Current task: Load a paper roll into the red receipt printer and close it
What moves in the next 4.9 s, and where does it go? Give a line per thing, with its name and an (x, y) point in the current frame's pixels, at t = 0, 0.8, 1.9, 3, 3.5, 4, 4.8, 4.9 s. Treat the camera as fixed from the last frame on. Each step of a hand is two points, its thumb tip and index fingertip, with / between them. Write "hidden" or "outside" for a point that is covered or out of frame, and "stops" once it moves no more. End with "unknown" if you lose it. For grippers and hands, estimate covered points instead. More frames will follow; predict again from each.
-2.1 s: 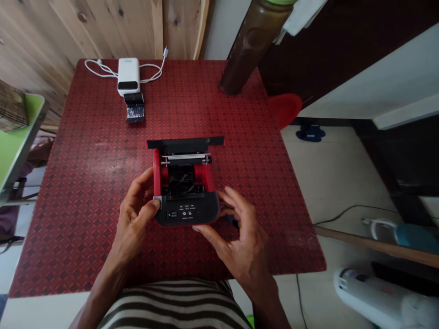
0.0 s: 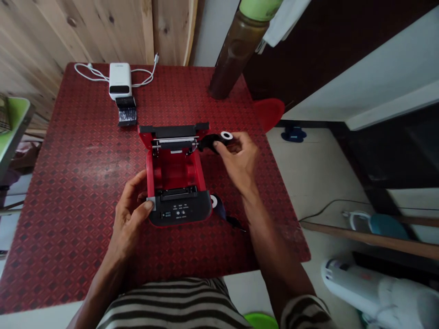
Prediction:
black paper roll with white end: (223, 140) (205, 158) stops
black paper roll with white end: (214, 202) (214, 202) (178, 180) (174, 175) (174, 176) (173, 177) hidden hidden
right hand: (213, 144)/(223, 140) (206, 170)/(206, 157) (185, 182)/(178, 183) (182, 183)/(171, 196) (174, 180)/(175, 193) (187, 197)/(175, 201) (184, 199)/(173, 202) (184, 199)/(174, 201)

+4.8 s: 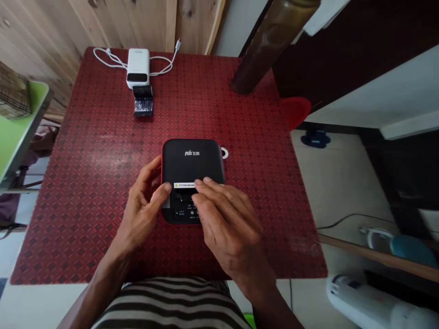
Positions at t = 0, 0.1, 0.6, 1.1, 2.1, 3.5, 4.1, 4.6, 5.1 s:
black paper roll with white end: hidden hidden hidden hidden (191, 178) (214, 169) (228, 182) (227, 197) (228, 201)
left hand: (174, 179)/(169, 158) (175, 178)/(169, 157) (164, 193)/(163, 165) (168, 192)/(165, 164) (165, 191)/(165, 164) (169, 183)/(165, 165) (166, 183)/(164, 163) stops
right hand: (199, 199)/(188, 201) (200, 199)/(189, 200) (227, 214)/(235, 195) (197, 219)/(223, 189) (217, 221)/(230, 187) (214, 172)/(213, 162) (223, 183)/(226, 177) (223, 203)/(210, 192) (241, 185)/(239, 172)

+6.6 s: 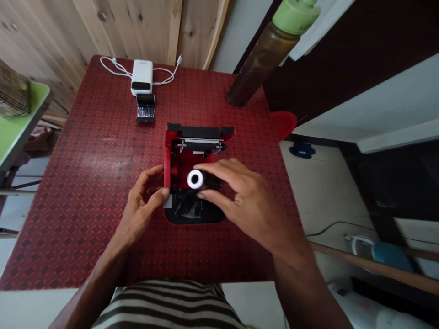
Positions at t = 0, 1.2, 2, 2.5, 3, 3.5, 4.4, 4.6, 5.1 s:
black paper roll with white end: (201, 179) (189, 175) (189, 176) (190, 177) hidden hidden hidden hidden hidden
left hand: (171, 184)/(167, 169) (171, 184)/(167, 169) (171, 185)/(167, 170) (174, 149)/(168, 125) (178, 172)/(166, 150) (177, 178)/(171, 160) (169, 194)/(167, 167) (170, 194)/(168, 168) (171, 192)/(168, 166)
right hand: (200, 185)/(192, 174) (196, 185)/(184, 196) (195, 181)/(192, 199) (209, 190)/(196, 193) (208, 201)/(198, 199) (205, 199)/(195, 199) (207, 221)/(227, 197) stops

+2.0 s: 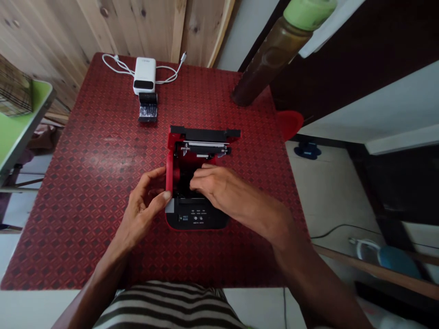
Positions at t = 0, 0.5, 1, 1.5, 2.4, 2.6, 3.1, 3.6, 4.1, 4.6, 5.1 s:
black paper roll with white end: (191, 178) (193, 180) hidden hidden hidden hidden hidden (193, 182) (191, 177) (220, 179) (232, 165)
left hand: (173, 189)/(168, 172) (176, 153)/(170, 127) (180, 176)/(168, 152) (179, 182)/(173, 162) (170, 198)/(168, 170) stops
right hand: (197, 183)/(194, 202) (212, 195)/(199, 198) (211, 206)/(201, 204) (208, 204)/(198, 203) (209, 226)/(230, 203) (209, 226)/(230, 202) (207, 226)/(231, 200) (232, 200)/(224, 189) (188, 176)/(181, 178) (223, 179)/(219, 176) (223, 165)/(234, 163)

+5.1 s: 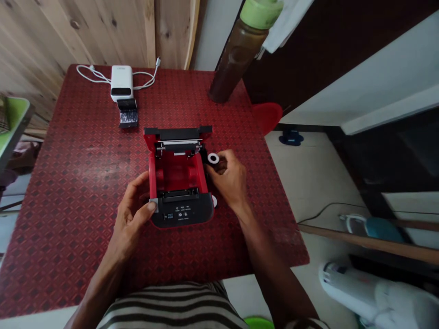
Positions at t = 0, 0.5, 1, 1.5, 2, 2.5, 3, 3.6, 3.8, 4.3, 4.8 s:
black paper roll with white end: (214, 201) (214, 201) (214, 201) (214, 200) (240, 209) (172, 178) (176, 178) (173, 179) (171, 180) hidden hidden
left hand: (155, 198)/(151, 172) (154, 198)/(151, 172) (152, 198)/(150, 174) (151, 198)/(150, 174) (153, 198)/(151, 175) (156, 199)/(153, 176) (155, 199)/(153, 176) (155, 199)/(152, 176) (146, 189)/(145, 169) (151, 159)/(152, 160) (159, 188)/(154, 165)
right hand: (206, 162)/(215, 158) (205, 171)/(210, 162) (216, 203)/(215, 188) (209, 204)/(206, 195) (218, 218)/(227, 202) (179, 183)/(172, 181) (175, 173)/(173, 181) (177, 188)/(174, 198) (182, 186)/(180, 198) (193, 203)/(181, 201) (191, 200)/(180, 202)

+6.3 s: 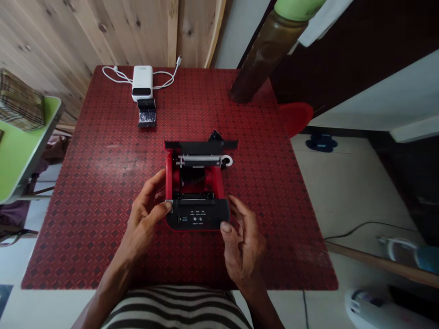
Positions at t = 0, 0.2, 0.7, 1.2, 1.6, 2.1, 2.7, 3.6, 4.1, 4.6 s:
black paper roll with white end: (192, 174) (192, 174) (190, 172) (190, 175) (191, 178) (190, 178) (205, 188) (230, 204) stops
right hand: (223, 223)/(228, 199) (230, 212)/(226, 192) (214, 167)/(213, 161) (189, 188)/(188, 192) (188, 181)/(187, 182) (191, 177)/(184, 176) unknown

